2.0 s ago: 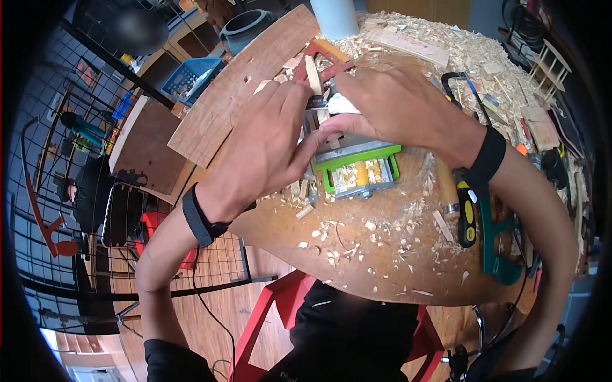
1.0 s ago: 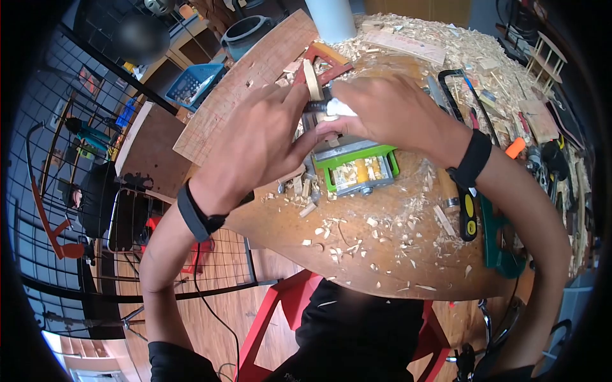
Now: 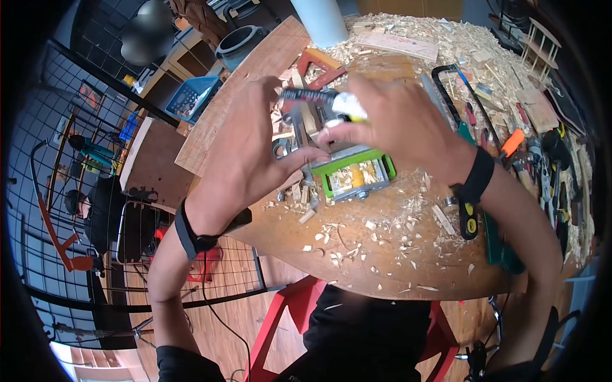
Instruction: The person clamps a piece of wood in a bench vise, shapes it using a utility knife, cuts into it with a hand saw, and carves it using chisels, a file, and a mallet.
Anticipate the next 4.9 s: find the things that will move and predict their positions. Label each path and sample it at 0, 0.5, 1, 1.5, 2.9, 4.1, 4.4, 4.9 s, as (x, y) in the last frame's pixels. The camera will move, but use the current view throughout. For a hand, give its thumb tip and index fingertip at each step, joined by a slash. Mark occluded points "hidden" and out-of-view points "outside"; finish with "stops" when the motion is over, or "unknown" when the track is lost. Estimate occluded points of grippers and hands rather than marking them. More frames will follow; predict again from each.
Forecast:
yellow utility knife with white tape: (348, 104) (399, 87) (389, 181) (325, 183) (326, 55) (341, 69) (329, 63) (335, 69)
small wooden board with curved edge: (309, 115) (304, 97) (317, 88) (343, 97) (333, 85) (321, 80) (330, 82) (337, 86)
grey and green bench vise: (348, 158) (346, 138) (339, 147) (328, 155) (306, 145) stops
left hand: (317, 153)/(281, 84) (313, 128)/(301, 90) (298, 119)/(314, 80) (306, 111)/(335, 81) (371, 114)/(299, 81) (372, 116)/(313, 89) (370, 116)/(305, 78) (355, 110)/(303, 85)
right hand: (326, 138)/(358, 95) (377, 99)/(391, 80) (357, 204)/(393, 177) (298, 220)/(336, 164) (371, 88)/(323, 31) (376, 104)/(325, 55) (370, 95)/(323, 42) (374, 102)/(335, 50)

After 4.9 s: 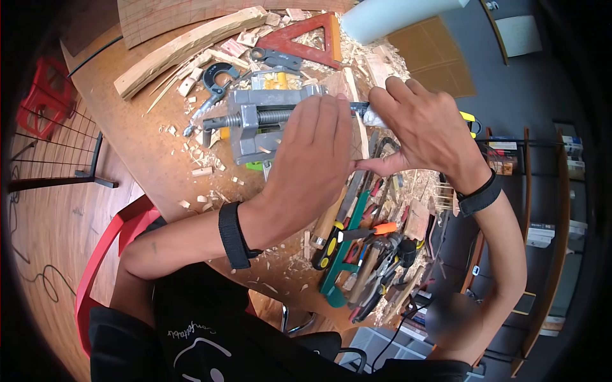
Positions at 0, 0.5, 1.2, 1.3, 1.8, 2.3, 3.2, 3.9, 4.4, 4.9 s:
yellow utility knife with white tape: (374, 117) (380, 118) (384, 151) (385, 129) (381, 130) (381, 131) (384, 153) (380, 125) (379, 126) (384, 124)
small wooden board with curved edge: (357, 124) (357, 126) (349, 112) (347, 106) (348, 109) (351, 109) (350, 110) (359, 120) (357, 120) (359, 125)
left hand: (347, 157)/(343, 97) (344, 155)/(340, 113) (348, 165)/(347, 155) (349, 156)/(347, 137) (347, 164)/(342, 126) (348, 163)/(347, 119) (353, 165)/(354, 156) (364, 157)/(361, 102) (352, 160)/(363, 107) (355, 157)/(375, 103)
right hand: (361, 163)/(391, 104) (367, 158)/(401, 100) (364, 172)/(398, 132) (365, 163)/(406, 116) (369, 158)/(402, 115) (369, 157)/(403, 114) (365, 171)/(394, 139) (358, 157)/(387, 110) (358, 156)/(382, 112) (359, 157)/(391, 110)

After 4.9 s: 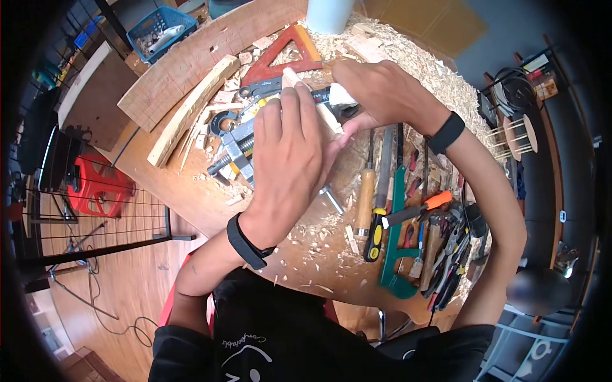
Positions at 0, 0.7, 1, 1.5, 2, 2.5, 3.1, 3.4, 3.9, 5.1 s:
yellow utility knife with white tape: (341, 95) (343, 117) (341, 121) (339, 142) (340, 158) (339, 142) (337, 156) (326, 173) (329, 140) (328, 130)
small wooden board with curved edge: (320, 109) (323, 123) (323, 127) (317, 131) (316, 108) (317, 140) (322, 122) (318, 135) (310, 148) (310, 142)
grey and green bench vise: (245, 145) (303, 170) (301, 171) (297, 174) (300, 179) (297, 172) (296, 176) (294, 167) stops
left hand: (333, 139)/(306, 84) (336, 150)/(308, 97) (337, 150)/(311, 103) (313, 168)/(310, 124) (315, 173)/(317, 131) (317, 166)/(318, 121) (325, 174)/(317, 136) (307, 180)/(304, 150) (295, 170)/(301, 111) (304, 185)/(307, 102)
right hand: (339, 137)/(348, 79) (327, 154)/(339, 103) (322, 156)/(332, 109) (314, 168)/(335, 131) (316, 176)/(338, 146) (315, 170)/(334, 127) (313, 174)/(335, 150) (303, 184)/(323, 162) (307, 189)/(335, 127) (309, 188)/(332, 122)

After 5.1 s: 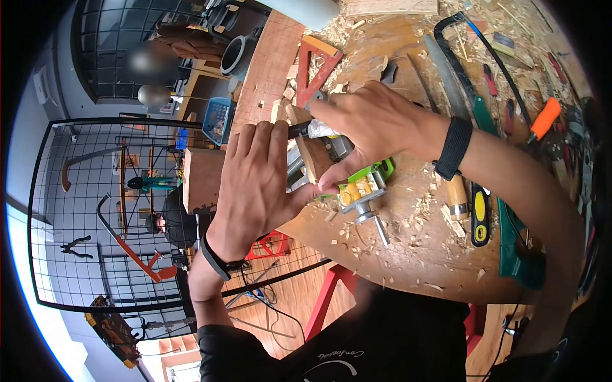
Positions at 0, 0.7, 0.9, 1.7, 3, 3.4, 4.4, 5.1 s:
yellow utility knife with white tape: (321, 128) (317, 120) (318, 127) (318, 123) (318, 131) (319, 138) (324, 138) (330, 149)
small wooden board with curved edge: (310, 151) (309, 147) (309, 148) (308, 148) (308, 149) (307, 150) (311, 154) (303, 137)
left hand: (330, 191)/(280, 124) (328, 188)/(275, 115) (331, 189)/(280, 123) (330, 197)/(280, 114) (334, 189)/(282, 133) (328, 184)/(285, 140) (325, 183)/(284, 131) (323, 185)/(289, 145)
right hand: (327, 193)/(337, 112) (328, 189)/(338, 104) (325, 188)/(338, 106) (325, 187)/(340, 105) (320, 181)/(336, 113) (322, 184)/(338, 120) (322, 192)/(333, 106) (322, 197)/(338, 118)

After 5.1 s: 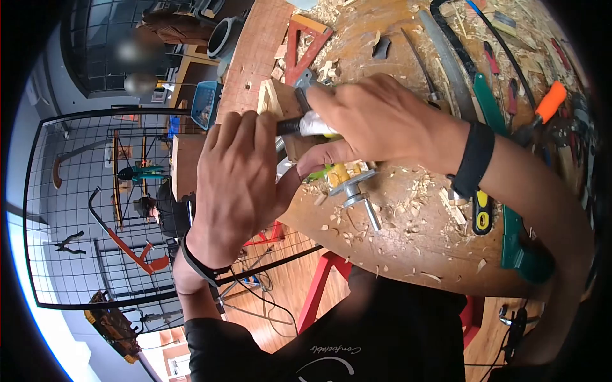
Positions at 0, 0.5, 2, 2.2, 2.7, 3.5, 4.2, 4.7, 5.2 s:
yellow utility knife with white tape: (315, 124) (311, 63) (311, 165) (319, 156) (316, 152) (318, 157) (318, 159) (319, 169) (319, 176)
small wooden board with curved edge: (288, 115) (303, 132) (303, 132) (303, 138) (298, 141) (296, 148) (293, 147) (292, 155) (290, 160)
left hand: (308, 164)/(268, 122) (206, 169)/(217, 141) (288, 216)/(246, 124) (290, 202)/(259, 128) (285, 188)/(261, 131) (288, 186)/(270, 130) (286, 182)/(273, 135) (292, 190)/(275, 143) (289, 185)/(276, 134)
right hand: (305, 178)/(324, 92) (299, 93)/(325, 45) (296, 197)/(341, 145) (297, 193)/(342, 142) (291, 196)/(341, 138) (290, 200)/(353, 157) (286, 200)/(350, 159) (285, 200)/(349, 171) (285, 199)/(347, 186)

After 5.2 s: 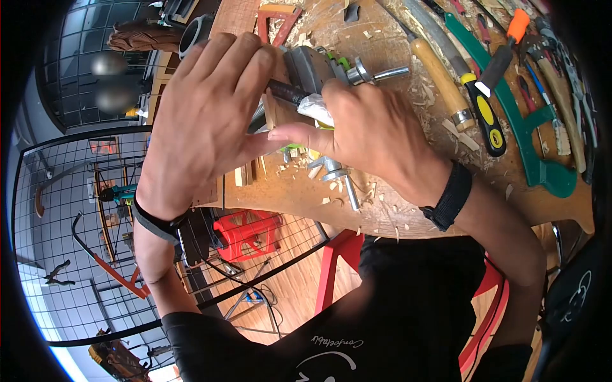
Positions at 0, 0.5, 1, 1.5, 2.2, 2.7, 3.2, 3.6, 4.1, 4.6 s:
yellow utility knife with white tape: (316, 109) (317, 112) (322, 101) (304, 84) (308, 93) (307, 90) (311, 116) (337, 50) (304, 21) (279, 33)
small wooden board with curved edge: (279, 97) (281, 106) (277, 99) (275, 96) (277, 96) (276, 95) (276, 84) (279, 90) (265, 86) (252, 102)
grey and green bench vise: (306, 115) (306, 115) (306, 115) (306, 115) (306, 115) (306, 115) (306, 115) (306, 115) (302, 110) (250, 124)
left hand: (281, 129)/(263, 63) (262, 133)/(279, 76) (253, 130)/(269, 40) (255, 129)/(245, 67) (259, 129)/(254, 81) (257, 123)/(246, 86) (259, 133)/(251, 109) (222, 122)/(207, 122) (299, 112)/(245, 68) (302, 163)/(195, 79)
right hand: (279, 139)/(347, 125) (280, 141)/(348, 130) (282, 138)/(352, 110) (277, 141)/(329, 71) (276, 143)/(345, 95) (279, 145)/(340, 89) (277, 147)/(344, 114) (294, 80)/(336, 61) (286, 35)/(310, 23) (269, 98)/(292, 21)

